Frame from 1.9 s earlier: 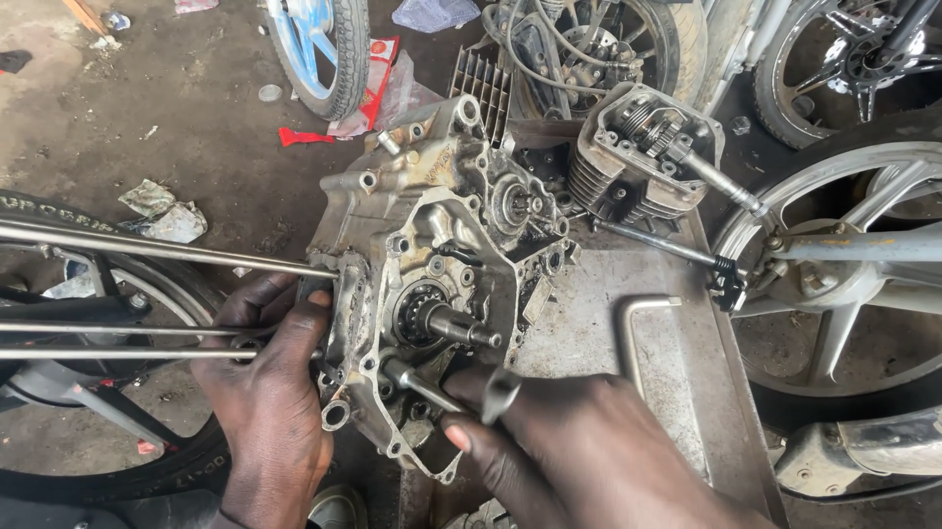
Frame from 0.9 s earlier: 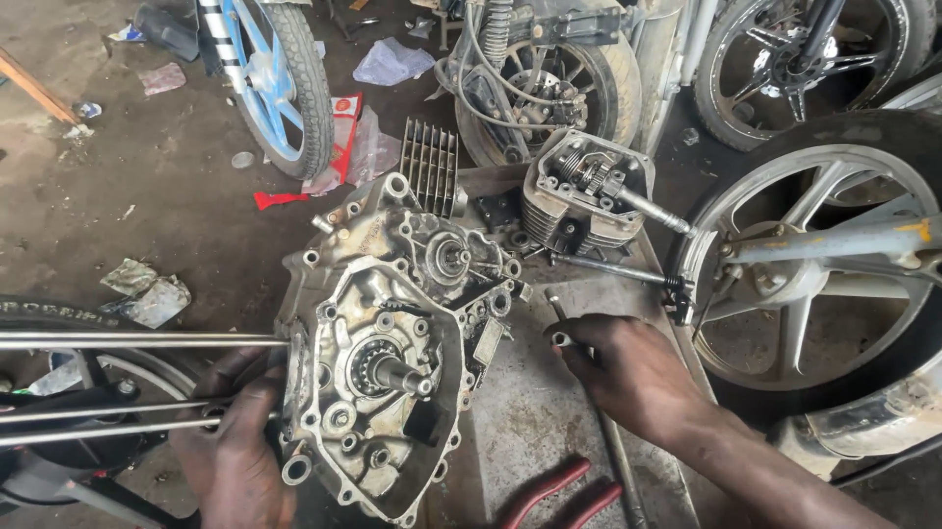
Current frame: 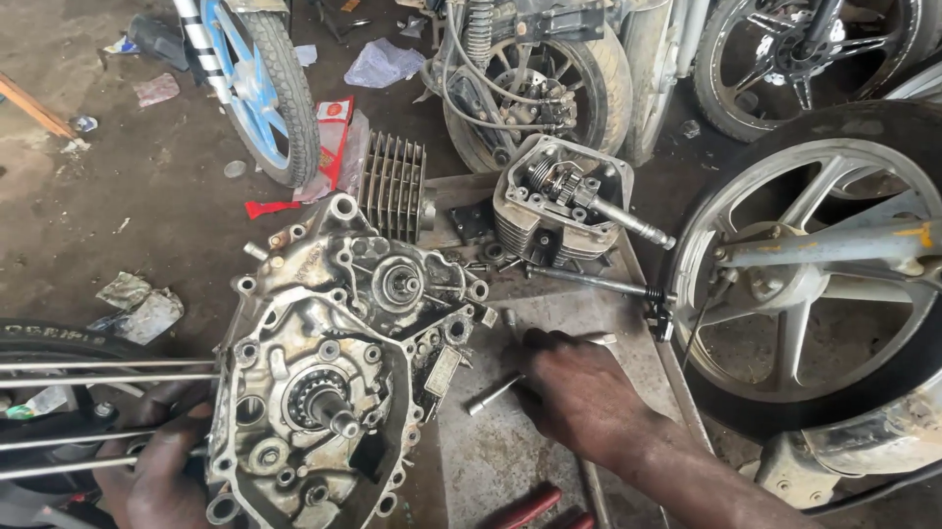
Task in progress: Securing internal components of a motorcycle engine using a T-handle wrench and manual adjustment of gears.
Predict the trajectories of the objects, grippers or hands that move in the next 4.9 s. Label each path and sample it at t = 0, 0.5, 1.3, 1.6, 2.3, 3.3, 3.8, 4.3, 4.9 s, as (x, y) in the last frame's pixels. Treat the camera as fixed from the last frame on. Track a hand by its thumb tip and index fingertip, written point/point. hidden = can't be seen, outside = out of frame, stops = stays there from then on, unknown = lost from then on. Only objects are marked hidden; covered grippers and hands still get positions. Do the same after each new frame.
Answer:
engine crankcase with long studs: (339, 360) (327, 358) (321, 358) (325, 358) (372, 368) (376, 379) (391, 362) (372, 359) (363, 360)
three-way socket wrench: (530, 367) (526, 370) (511, 377) stops
left hand: (200, 410)/(169, 416) (207, 406)/(209, 409) (210, 406)/(205, 378) (205, 410)/(190, 383) (245, 445)/(226, 372) (272, 442)/(209, 349) (286, 394)/(238, 303) (256, 384)/(226, 304) (240, 395)/(200, 326)
right hand: (525, 387)/(510, 386) (519, 385)/(504, 360) (468, 368)/(471, 288) (475, 360)/(475, 296) (544, 290)/(520, 312) (490, 320)/(479, 265) (499, 301)/(503, 245) (490, 313)/(477, 265) (530, 333)/(496, 294)

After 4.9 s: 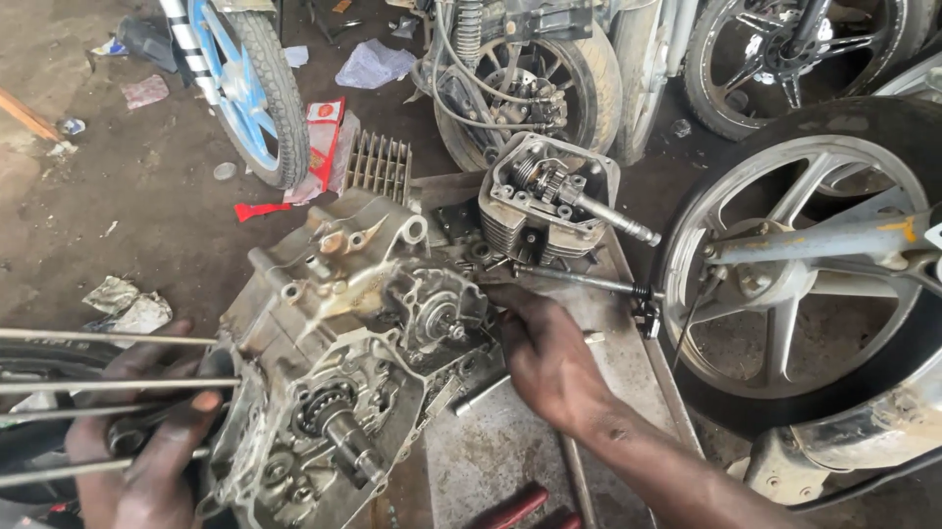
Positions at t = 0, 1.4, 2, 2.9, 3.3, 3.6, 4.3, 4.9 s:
gear shift shaft with spring: (589, 281) (589, 281) (589, 281) (594, 284) (596, 292) (591, 293) (592, 303) (595, 306)
left hand: (217, 396)/(177, 327) (197, 399)/(181, 355) (207, 444)/(185, 391) (217, 452)/(196, 410) (214, 455)/(208, 412) (218, 467)/(236, 460) (214, 441)/(165, 399) (201, 436)/(161, 417)
right hand: (515, 331)/(482, 292) (480, 366)/(470, 283) (504, 311)/(493, 301) (505, 302)/(511, 272) (506, 301)/(512, 287) (494, 306)/(482, 273) (509, 309)/(491, 315) (507, 303)/(495, 295)

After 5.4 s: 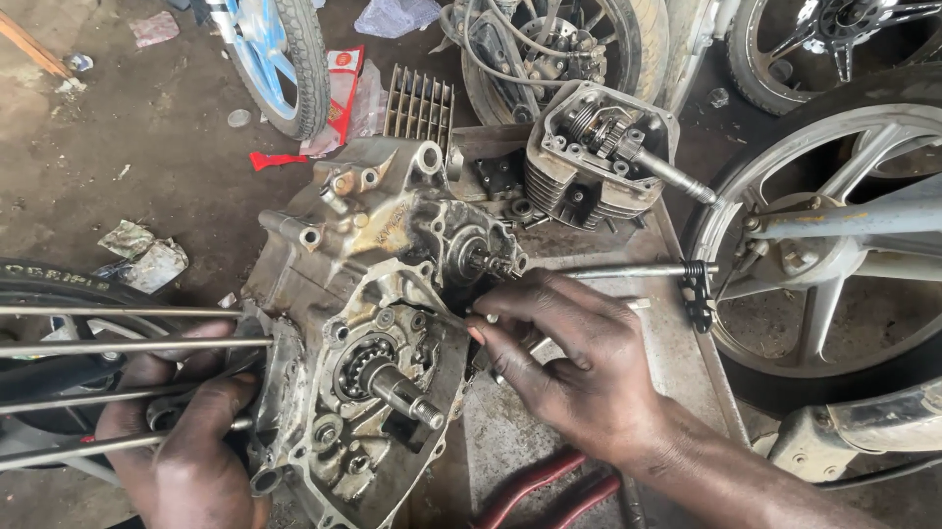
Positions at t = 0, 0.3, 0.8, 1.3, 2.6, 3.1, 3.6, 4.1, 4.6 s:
small steel bolt: (477, 320) (439, 326) hidden hidden hidden hidden hidden hidden hidden
right hand: (470, 331)/(480, 313) (443, 342)/(435, 313) (398, 355)/(395, 330) (385, 346)/(385, 321) (403, 332)/(400, 321) (402, 327)/(406, 324) (395, 336)/(411, 330) (396, 340)/(406, 323) (402, 342)/(396, 320)

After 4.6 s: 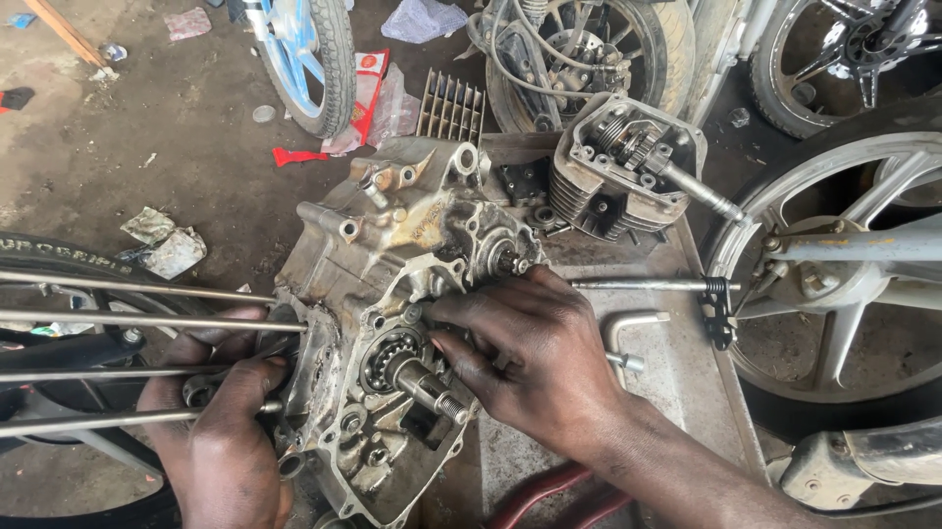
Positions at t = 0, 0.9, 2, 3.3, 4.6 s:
right hand: (433, 336)/(428, 314) (427, 379)/(457, 362) (453, 355)/(444, 344) (429, 341)/(427, 317) (416, 344)/(439, 327)

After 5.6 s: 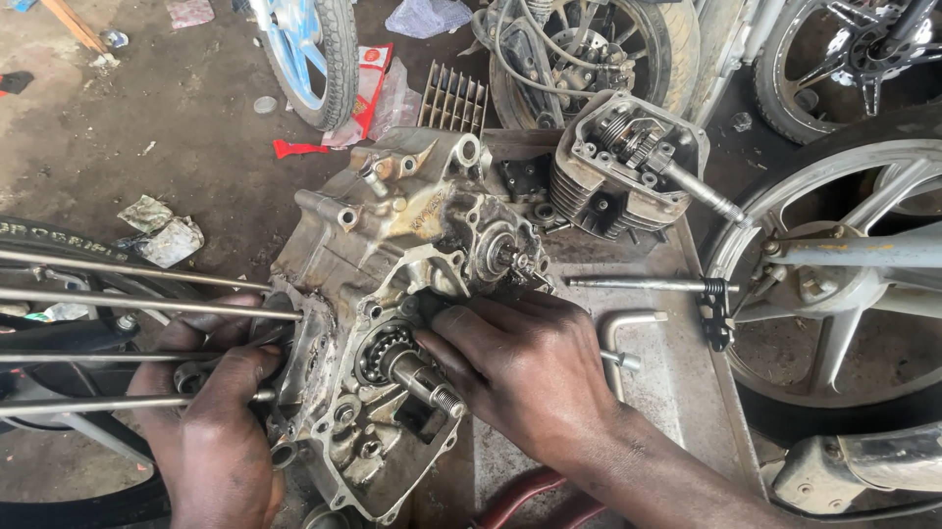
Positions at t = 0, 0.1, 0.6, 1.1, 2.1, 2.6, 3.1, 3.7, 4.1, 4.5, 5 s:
right hand: (419, 330)/(435, 330) (426, 343)/(426, 324) (444, 376)/(442, 339) (462, 407)/(470, 361) (430, 343)/(431, 329) (413, 344)/(422, 318) (411, 341)/(420, 316) (423, 335)/(417, 301) (411, 340)/(424, 305) (414, 333)/(431, 316) (420, 338)/(428, 306)

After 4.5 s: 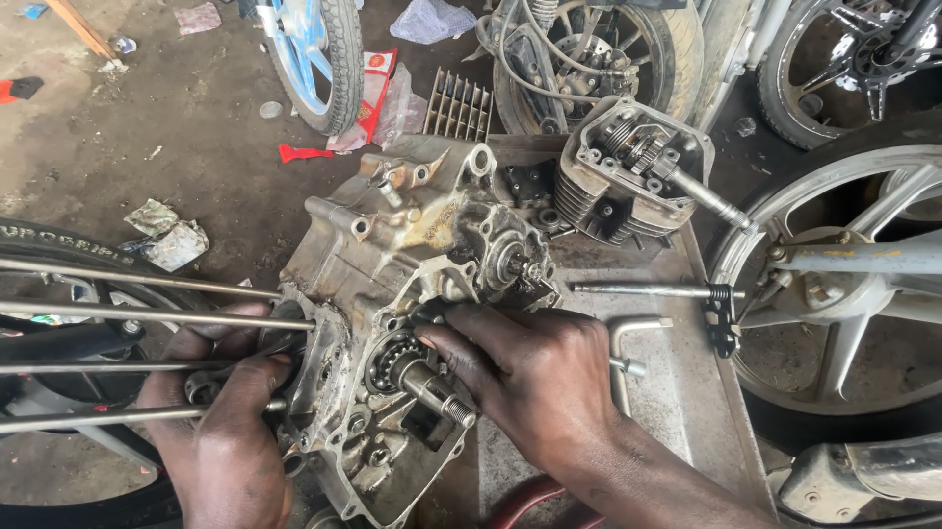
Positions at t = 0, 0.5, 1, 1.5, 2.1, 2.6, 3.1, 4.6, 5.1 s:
right hand: (422, 338)/(439, 322) (428, 343)/(436, 312) (425, 353)/(425, 322) (426, 343)/(435, 316) (425, 334)/(446, 326) (421, 345)/(438, 324) (432, 341)/(452, 341) stops

